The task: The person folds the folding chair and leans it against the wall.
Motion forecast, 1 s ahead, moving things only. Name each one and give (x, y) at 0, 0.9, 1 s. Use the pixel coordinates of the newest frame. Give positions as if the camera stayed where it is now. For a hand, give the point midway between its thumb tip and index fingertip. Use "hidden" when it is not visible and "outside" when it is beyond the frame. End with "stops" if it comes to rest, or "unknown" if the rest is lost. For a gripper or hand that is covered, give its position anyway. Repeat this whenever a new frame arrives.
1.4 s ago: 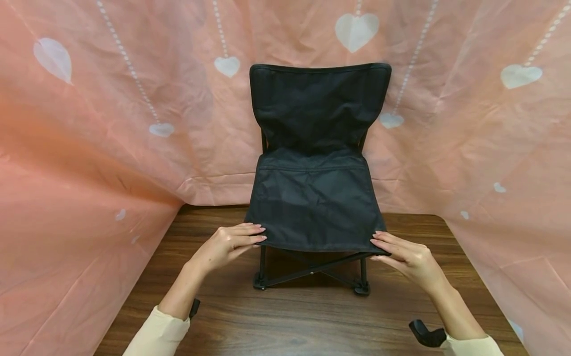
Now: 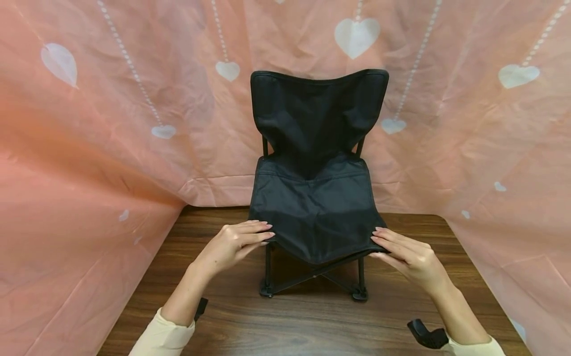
left hand: (273, 241) (286, 233) (290, 230)
right hand: (380, 248) (369, 237) (368, 235)

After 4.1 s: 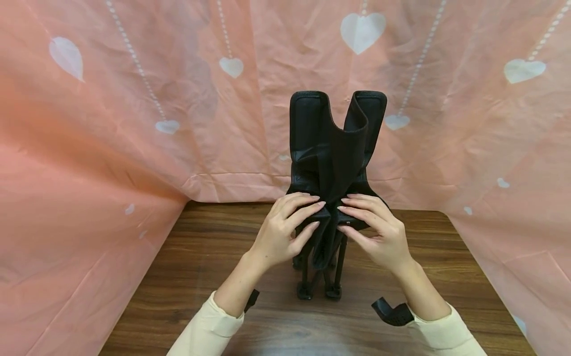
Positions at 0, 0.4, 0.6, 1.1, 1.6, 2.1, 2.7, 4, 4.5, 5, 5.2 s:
black folding chair: (332, 189) (331, 188) (331, 188) (331, 188) (329, 188) (329, 188) (330, 187) (322, 165) (321, 160) (321, 155) (321, 153)
left hand: (327, 214) (296, 209) (279, 211) (291, 244) (307, 264) (307, 268) (308, 266) (303, 243) (303, 236) (303, 230) (303, 229)
right hand: (346, 218) (374, 212) (379, 217) (358, 251) (332, 269) (334, 269) (334, 268) (328, 246) (327, 239) (326, 233) (327, 231)

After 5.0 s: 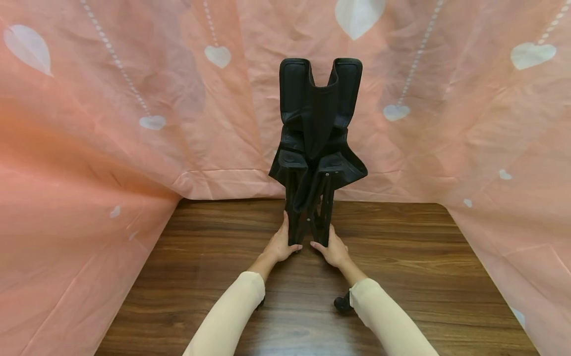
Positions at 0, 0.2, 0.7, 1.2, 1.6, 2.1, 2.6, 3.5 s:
right hand: (323, 230) (324, 228) (324, 223) (324, 223) (324, 221) stops

